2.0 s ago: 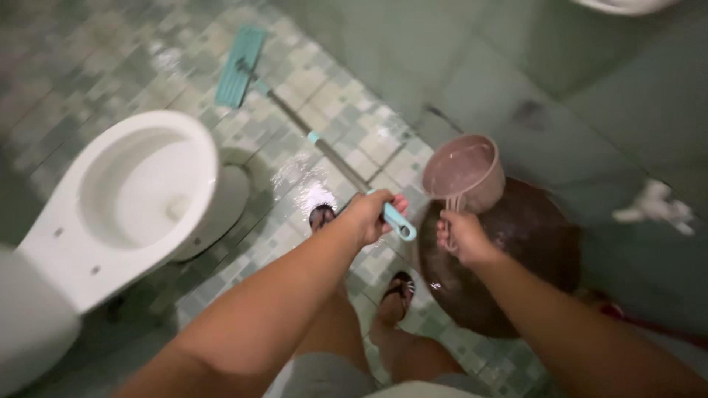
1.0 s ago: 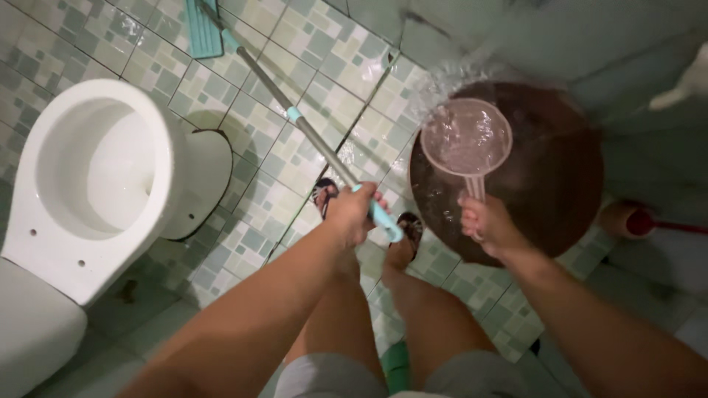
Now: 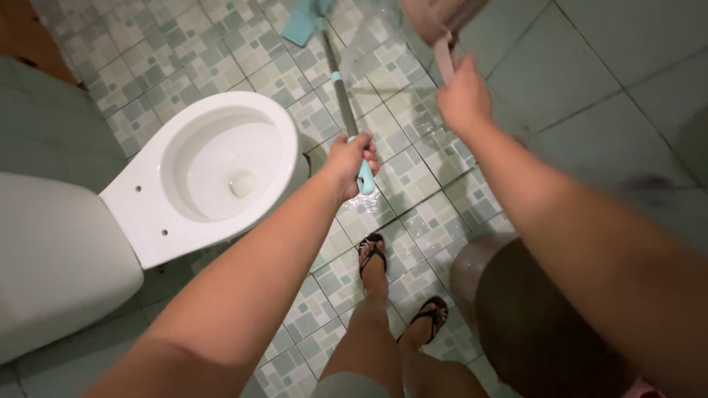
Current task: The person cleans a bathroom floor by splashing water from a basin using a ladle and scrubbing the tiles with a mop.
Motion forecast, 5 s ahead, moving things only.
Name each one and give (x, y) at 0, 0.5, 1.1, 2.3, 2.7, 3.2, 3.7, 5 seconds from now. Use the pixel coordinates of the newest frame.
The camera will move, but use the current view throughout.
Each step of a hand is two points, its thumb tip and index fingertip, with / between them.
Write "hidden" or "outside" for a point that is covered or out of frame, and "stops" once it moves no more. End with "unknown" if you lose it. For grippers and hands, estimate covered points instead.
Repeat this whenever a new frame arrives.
teal flat mop with metal handle: (336, 77) (395, 150) (398, 195) (323, 103) (358, 117) (406, 188) (410, 199) (330, 67)
pink plastic water ladle: (440, 15) (591, 311) (506, 275) (412, 12) (544, 196) (565, 300) (547, 274) outside
left hand: (370, 136)/(364, 139) (452, 226)/(454, 234) (445, 278)/(441, 280) (364, 150)/(365, 161) (414, 182)/(413, 192) (466, 272)/(464, 281) (459, 282)/(455, 286) (381, 110)/(383, 123)
right hand: (447, 91)/(462, 73) (530, 322)/(529, 332) (489, 316)/(495, 321) (428, 67)/(443, 41) (500, 229)/(501, 234) (526, 331)/(525, 337) (523, 315)/(525, 319) (453, 74)/(466, 60)

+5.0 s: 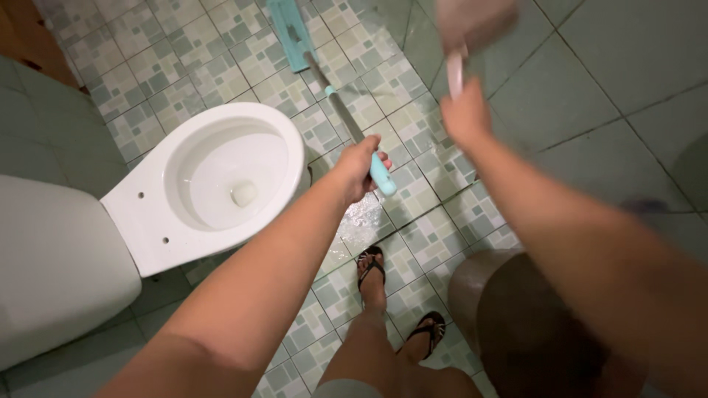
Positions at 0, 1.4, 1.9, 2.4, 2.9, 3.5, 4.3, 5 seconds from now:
teal flat mop with metal handle: (330, 92) (387, 187) (307, 98) outside outside outside outside outside
pink plastic water ladle: (476, 20) (542, 265) (447, 101) outside outside outside outside outside
left hand: (378, 135)/(380, 146) (433, 250)/(399, 235) (329, 132)/(326, 133) outside outside outside outside outside
right hand: (449, 101)/(462, 89) (531, 328)/(532, 326) (460, 159)/(473, 163) outside outside outside outside outside

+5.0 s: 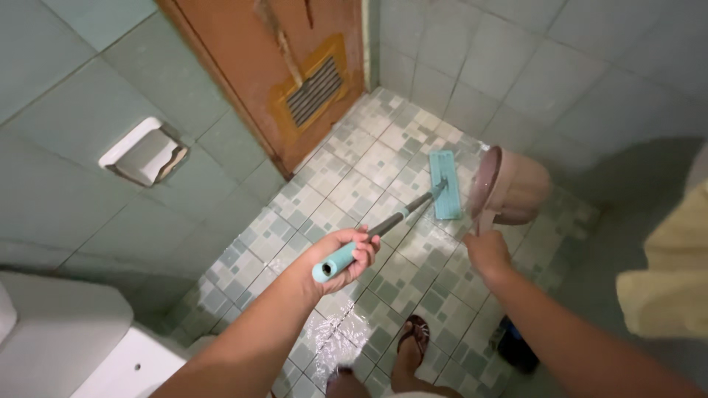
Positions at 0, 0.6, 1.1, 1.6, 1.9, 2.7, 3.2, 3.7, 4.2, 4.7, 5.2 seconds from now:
teal flat mop with metal handle: (404, 212) (387, 274) (382, 375) outside outside outside outside outside outside outside outside
pink plastic water ladle: (509, 188) (487, 312) outside outside outside outside outside outside outside outside outside
left hand: (365, 236)/(361, 229) (355, 290)/(357, 275) (369, 393)/(370, 397) outside outside outside outside outside outside outside outside
right hand: (466, 234)/(474, 246) (457, 319)/(454, 335) outside outside outside outside outside outside outside outside outside

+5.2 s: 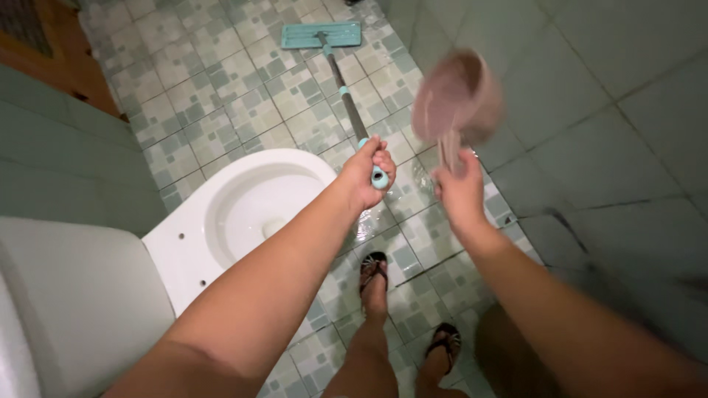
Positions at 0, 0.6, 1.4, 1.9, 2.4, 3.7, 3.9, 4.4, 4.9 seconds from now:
teal flat mop with metal handle: (343, 92) (441, 180) (569, 235) (410, 149) (330, 132) outside outside outside outside
pink plastic water ladle: (457, 99) (608, 395) hidden hidden hidden hidden hidden hidden hidden
left hand: (377, 136)/(378, 148) (508, 212)/(510, 231) (563, 165)/(622, 223) (351, 286)/(382, 248) (197, 181)/(233, 148) outside outside outside outside
right hand: (436, 171)/(450, 154) (615, 295)/(587, 294) (680, 228)/(697, 210) (471, 186)/(464, 177) (406, 91)/(397, 76) outside outside outside outside

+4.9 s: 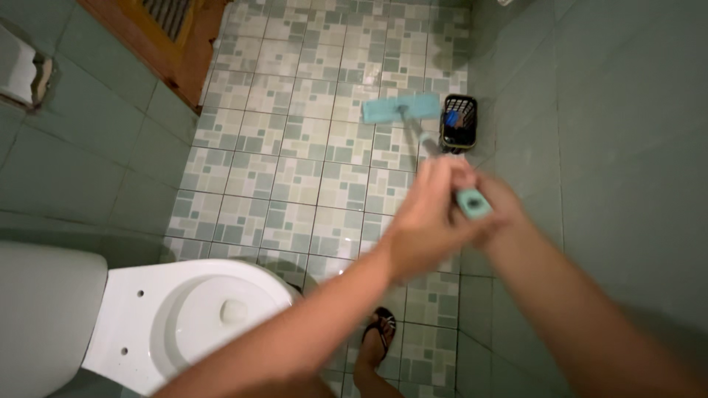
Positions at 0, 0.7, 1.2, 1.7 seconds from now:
teal flat mop with metal handle: (426, 139) (439, 73) (463, 50) (398, 72)
left hand: (503, 219)/(471, 179) (489, 118)/(469, 88) (415, 91)/(399, 73) (385, 133)/(373, 118)
right hand: (456, 163)/(449, 163) (466, 100)/(466, 109) (478, 80)/(476, 82) (416, 128)/(414, 112)

